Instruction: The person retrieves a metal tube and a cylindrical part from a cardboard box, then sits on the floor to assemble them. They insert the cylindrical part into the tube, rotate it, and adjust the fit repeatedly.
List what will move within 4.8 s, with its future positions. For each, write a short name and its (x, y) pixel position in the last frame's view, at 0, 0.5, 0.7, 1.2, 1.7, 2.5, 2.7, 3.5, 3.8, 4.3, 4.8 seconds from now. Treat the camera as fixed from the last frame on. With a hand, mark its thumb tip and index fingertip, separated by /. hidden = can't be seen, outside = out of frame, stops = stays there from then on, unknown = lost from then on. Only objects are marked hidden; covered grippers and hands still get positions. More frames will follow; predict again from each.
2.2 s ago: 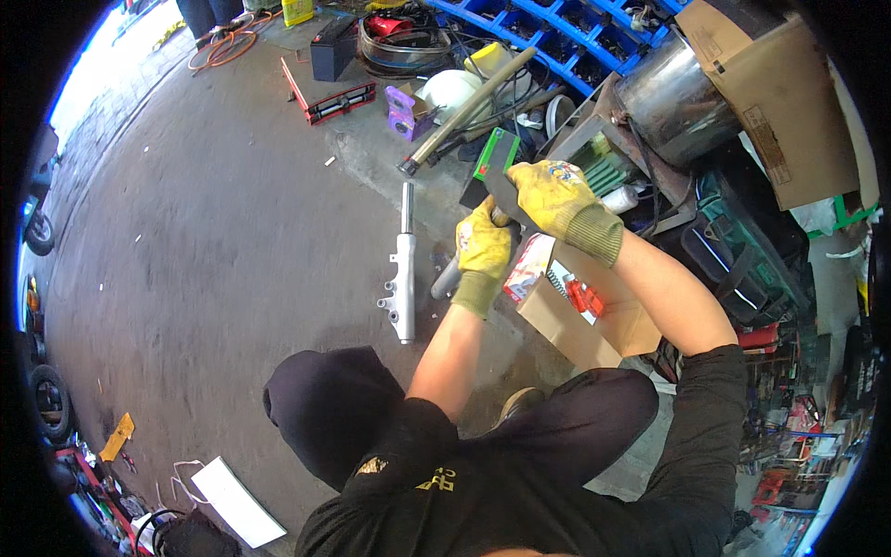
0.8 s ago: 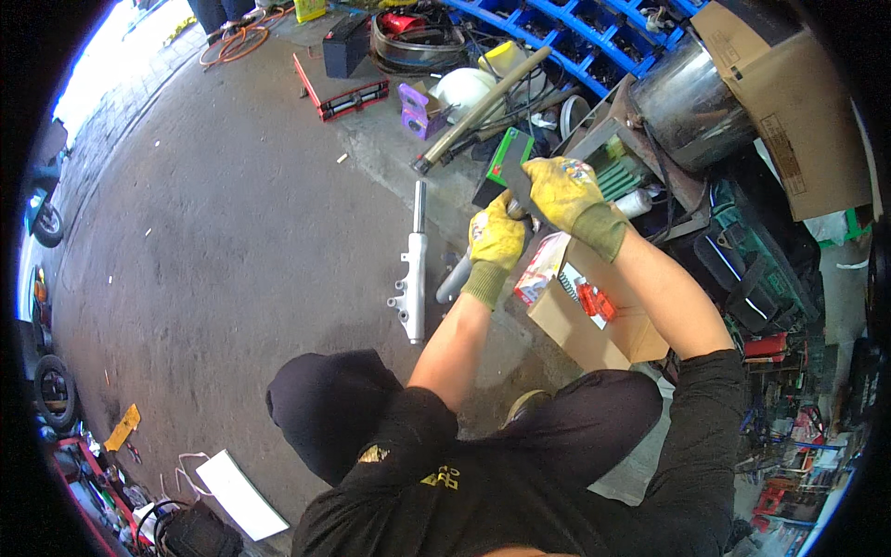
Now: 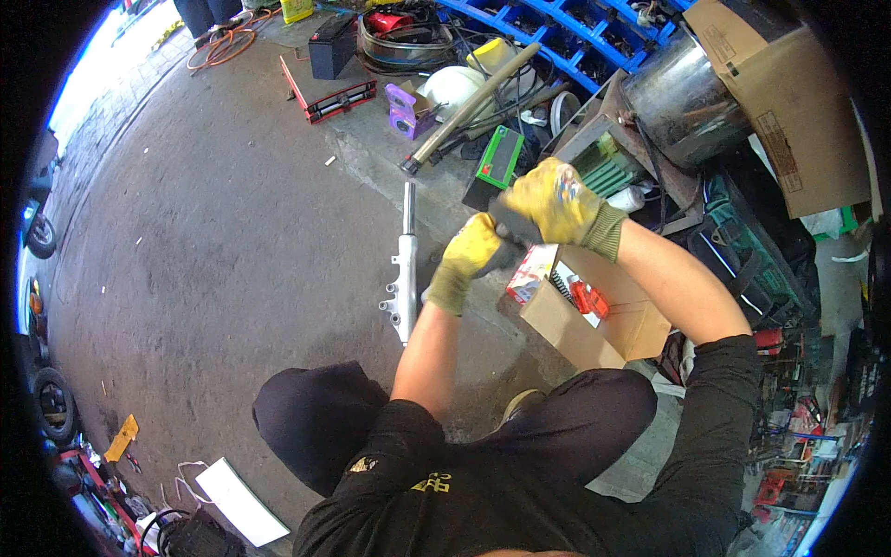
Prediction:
silver fork leg with metal inner tube: (476, 265) (474, 260) (467, 242) (444, 239) (461, 231) (451, 261) (459, 266) (456, 242) (445, 274) (444, 257) (452, 270)
left hand: (520, 248)/(521, 236) (510, 229)/(512, 220) (488, 213)/(490, 209) (462, 208)/(461, 205) (491, 211)/(487, 204) (497, 221)/(486, 210) (492, 264)/(509, 251) (481, 223)/(482, 212) (486, 271)/(504, 253) (495, 217)/(489, 211) (490, 249)/(499, 238)
right hand: (522, 219)/(520, 208) (512, 213)/(511, 198) (485, 184)/(492, 173) (467, 185)/(471, 171) (489, 185)/(493, 182) (491, 203)/(506, 199) (499, 232)/(492, 217) (472, 186)/(480, 181) (486, 239)/(474, 228) (485, 184)/(491, 184) (481, 232)/(476, 220)

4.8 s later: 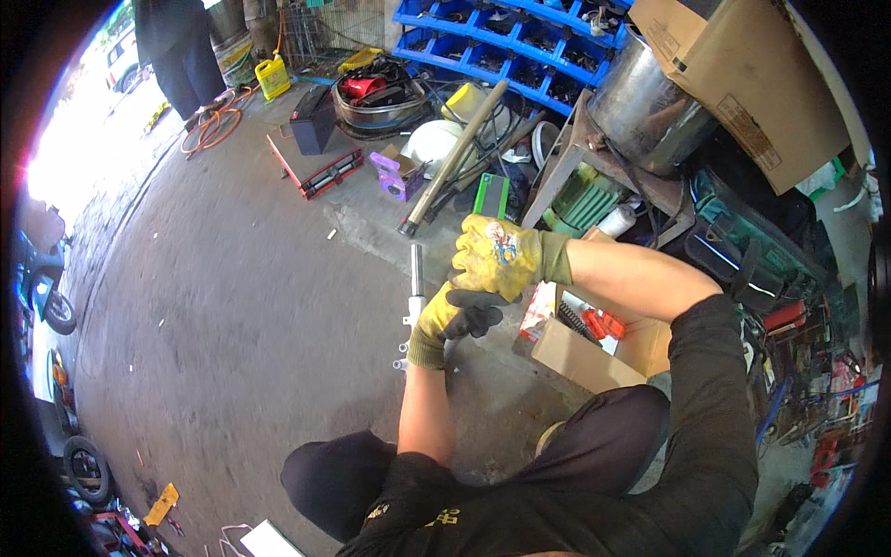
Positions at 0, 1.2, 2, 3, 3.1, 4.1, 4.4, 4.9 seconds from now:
silver fork leg with metal inner tube: (459, 324) (459, 318) (456, 340) (456, 317) (445, 322) (447, 318) (457, 348) (452, 323)
left hand: (492, 298)/(499, 286) (499, 304)/(496, 295) (487, 324)/(499, 310) (492, 287)/(492, 280) (489, 302)/(494, 297) (470, 277)/(457, 262) (496, 305)/(499, 288) (486, 290)/(484, 281)
right hand: (479, 285)/(472, 275) (480, 284)/(450, 260) (482, 305)/(454, 300) (463, 263)/(474, 261) (462, 283)/(470, 273) (445, 260)/(464, 253) (479, 294)/(481, 278) (480, 266)/(489, 261)

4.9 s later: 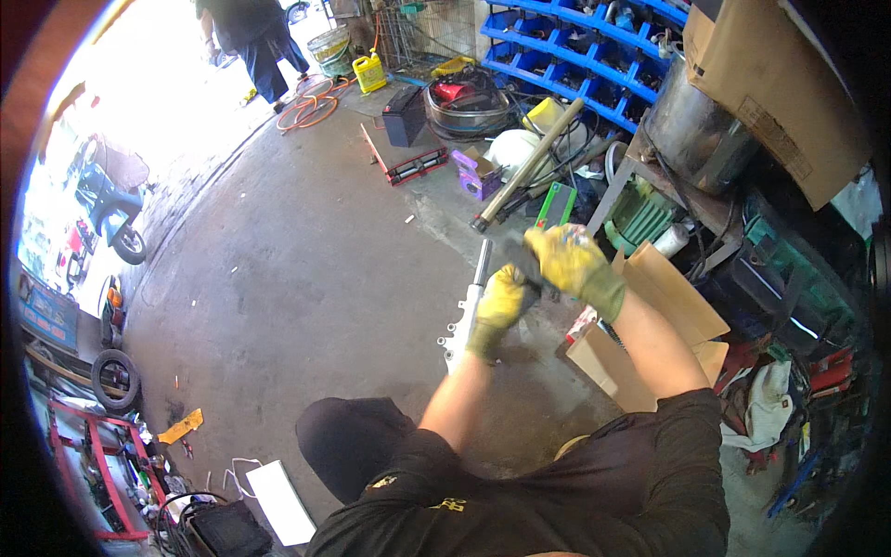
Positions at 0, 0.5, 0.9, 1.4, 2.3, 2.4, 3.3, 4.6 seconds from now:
silver fork leg with metal inner tube: (501, 309) (507, 315) (510, 312) (493, 313) (498, 336) stops
left hand: (538, 285)/(538, 276) (539, 281)/(537, 270) (546, 282)/(544, 271) (526, 286)/(527, 277) (549, 306)/(552, 304) (552, 309)/(554, 305) (541, 303)/(546, 298) (541, 310)/(543, 306)

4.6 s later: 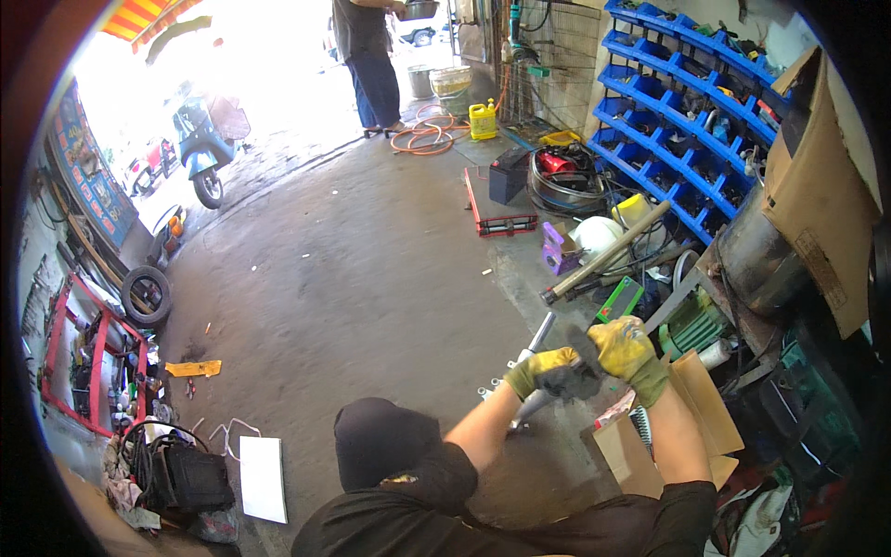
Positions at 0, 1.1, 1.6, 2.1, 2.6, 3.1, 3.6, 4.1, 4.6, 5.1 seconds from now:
silver fork leg with metal inner tube: (540, 395) (544, 395) (536, 396) (553, 394) (550, 386) (565, 393) (556, 390) (568, 381) (571, 378) (552, 395)
left hand: (586, 387)/(589, 384) (591, 385)/(596, 389) (583, 382)/(591, 380) (586, 377)/(592, 371) (578, 368)/(581, 369) (590, 383)/(593, 379) (594, 385)/(592, 380) (601, 376)/(594, 372) (602, 376)/(597, 370) (584, 389)/(597, 382)
right hand: (593, 344)/(599, 343) (596, 347)/(605, 347) (587, 344)/(597, 347) (589, 337)/(598, 341) (592, 343)/(597, 341) (599, 346)/(604, 344) (606, 345)/(610, 346) (617, 337)/(615, 336) (618, 333)/(621, 331) (606, 359)/(590, 340)

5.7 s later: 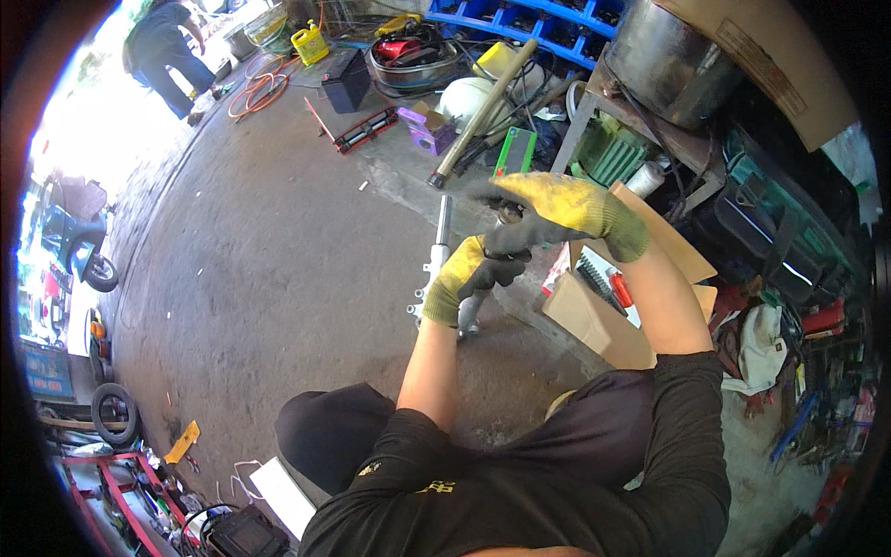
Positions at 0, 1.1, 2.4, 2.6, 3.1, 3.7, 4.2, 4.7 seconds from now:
small dark cylindrical metal cap: (510, 213) hidden hidden (510, 211) (531, 166) (529, 178) (524, 183) (534, 185)
right hand: (513, 217)/(495, 197) (518, 221)/(514, 212) (516, 226)/(507, 211) (495, 221)/(488, 210) (527, 144)/(517, 170) (525, 144)/(520, 191) (521, 149)/(518, 195) (536, 154)/(508, 178)

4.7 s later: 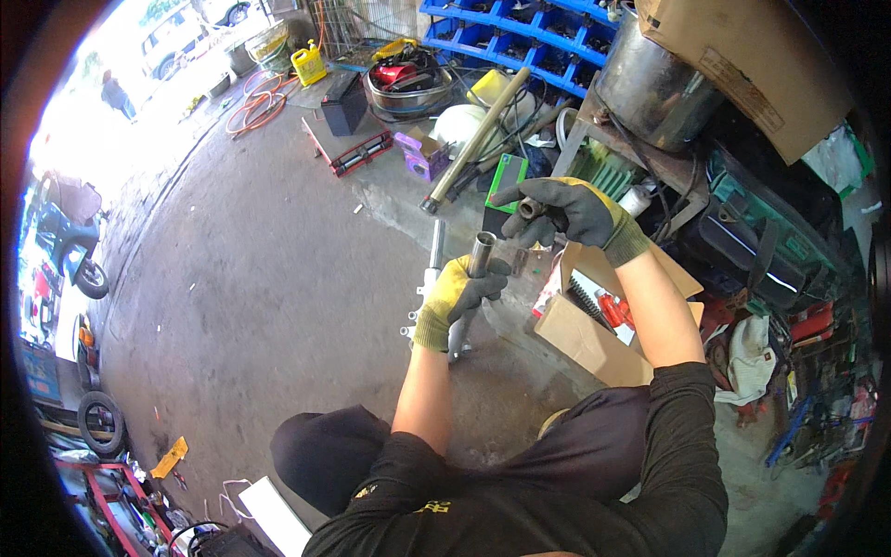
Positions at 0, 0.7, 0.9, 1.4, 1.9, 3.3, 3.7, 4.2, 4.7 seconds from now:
silver fork leg with metal inner tube: (468, 295) (474, 300) (486, 295) (483, 290) (463, 269) (524, 282) (502, 286) (504, 291) (502, 303)
small dark cylindrical metal cap: (530, 209) (545, 215) (544, 217) (557, 221) (559, 219) hidden hidden hidden hidden
left hand: (504, 284)/(506, 272) (501, 301)/(511, 288) (521, 296)/(523, 275) (502, 286)/(505, 267) (489, 255)/(482, 245) (487, 273)/(497, 271) (474, 279)/(481, 277) (475, 281)/(479, 277) (467, 291)/(474, 289)
right hand: (533, 180)/(506, 203) (542, 193)/(523, 219) (545, 198)/(525, 219) (555, 201)/(537, 224) (558, 205)/(540, 222) (548, 272)/(541, 238) (506, 258)/(513, 230) (512, 259)/(509, 237) (508, 271)/(507, 244)

